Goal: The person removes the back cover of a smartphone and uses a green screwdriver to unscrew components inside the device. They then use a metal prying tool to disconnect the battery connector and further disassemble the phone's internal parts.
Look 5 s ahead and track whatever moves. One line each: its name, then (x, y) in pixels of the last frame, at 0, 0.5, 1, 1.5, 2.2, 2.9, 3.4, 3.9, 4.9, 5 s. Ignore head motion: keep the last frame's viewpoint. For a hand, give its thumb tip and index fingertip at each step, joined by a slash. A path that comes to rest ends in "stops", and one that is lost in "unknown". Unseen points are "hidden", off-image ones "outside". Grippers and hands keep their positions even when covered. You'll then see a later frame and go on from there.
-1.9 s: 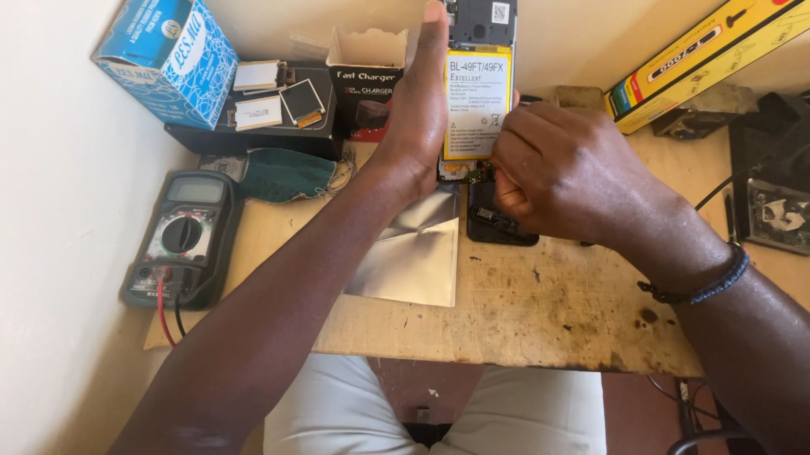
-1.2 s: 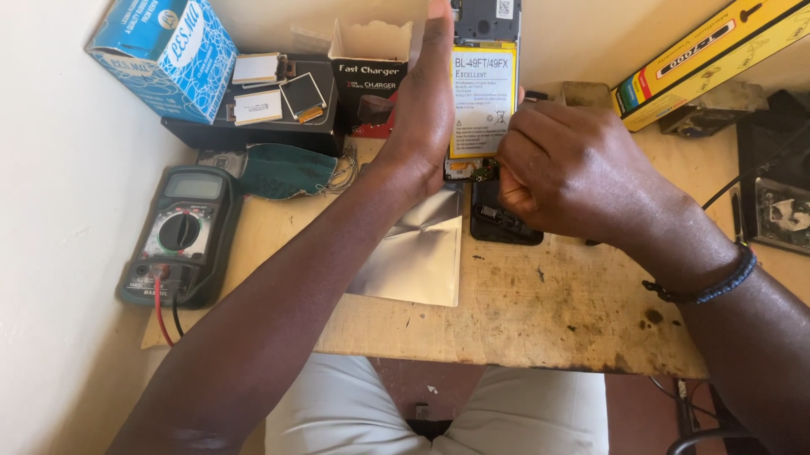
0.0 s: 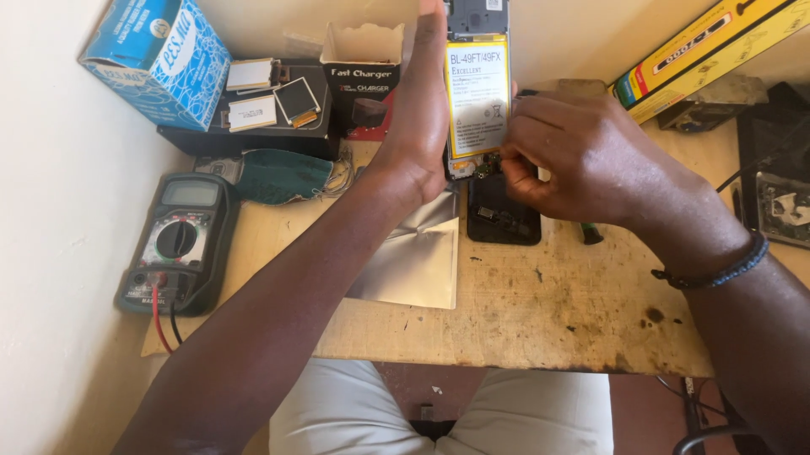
opened smartphone with yellow-edged battery: (478, 71) outside (509, 11) (508, 20) (506, 18) (506, 20) (508, 23) (498, 22) (532, 91) (530, 84)
small green circuit board: (486, 167) hidden hidden hidden hidden hidden (515, 128) (505, 131) (540, 190) (539, 186)
left hand: (425, 1)/(505, 70) (537, 103)/outside (507, 144)/(544, 8) (504, 151)/(542, 20) (504, 150)/(545, 18) (505, 151)/(541, 19) (502, 147)/(545, 14) (496, 23)/(547, 11) (574, 91)/(597, 77) (571, 85)/(593, 74)
right hand: (515, 139)/(527, 155) (538, 99)/(542, 112) (548, 100)/(550, 139) (544, 100)/(550, 140) (550, 94)/(548, 142) (552, 106)/(531, 131) (518, 112)/(542, 108) (533, 98)/(542, 102) (656, 4)/(645, 21) outside/(620, 12)

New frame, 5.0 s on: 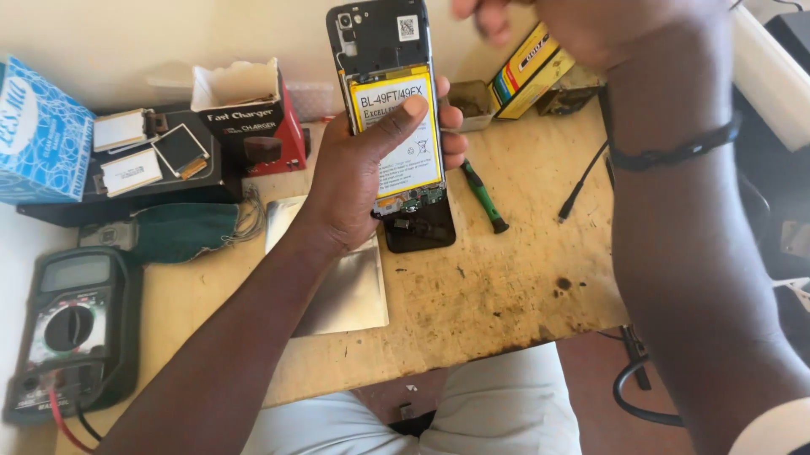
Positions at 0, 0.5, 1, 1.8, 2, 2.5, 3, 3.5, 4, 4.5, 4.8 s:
opened smartphone with yellow-edged battery: (390, 107) (358, 87) (445, 125) (562, 140) (543, 118) (432, 76) (393, 78) (336, 66) (302, 69) (282, 73) (285, 66)
metal tweezers: (587, 191) (587, 191) (587, 191) (654, 162) (681, 124) outside (505, 95) (359, 197) (343, 241) (275, 276) (352, 157)
small green circuit board: (421, 198) (403, 180) (463, 217) (553, 221) (536, 212) (457, 176) (432, 171) (394, 158) (371, 157) (357, 162) (362, 152)
left hand: (420, 107)/(446, 88) (387, 82)/(398, 71) (479, 111)/(496, 118) (601, 128)/(608, 142) (584, 110)/(590, 128) (443, 56)/(491, 67) (355, 20)/(440, 50) (278, 11)/(373, 27) (242, 26)/(339, 29) (217, 34)/(319, 24) (218, 30)/(316, 17)
right hand: (459, 10)/(455, 29) outside (575, 147)/(581, 132) (619, 196)/(625, 184) (633, 175)/(639, 150) (563, 28)/(574, 5) (515, 143)/(546, 116) (448, 195)/(461, 182) (427, 192)/(416, 222) (407, 204)/(389, 211) (371, 165)/(381, 133)

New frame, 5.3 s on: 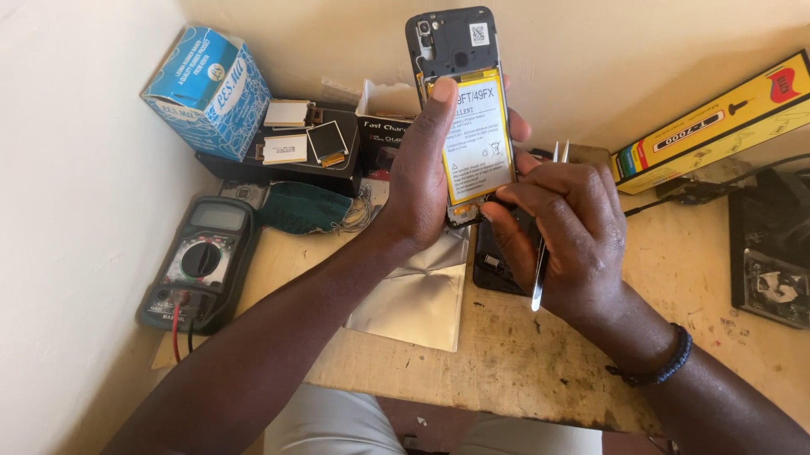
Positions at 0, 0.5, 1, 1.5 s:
metal tweezers: (548, 225) (535, 233) (543, 235) (643, 176)
small green circuit board: (496, 203) (490, 205) (495, 206) (567, 147)
left hand: (438, 88)/(507, 92) (434, 83)/(504, 89) (440, 85)/(509, 95) (497, 118)/(520, 131)
right hand: (491, 202)/(507, 184) (476, 227)/(481, 202) (492, 212)/(489, 199) (593, 136)/(601, 132)

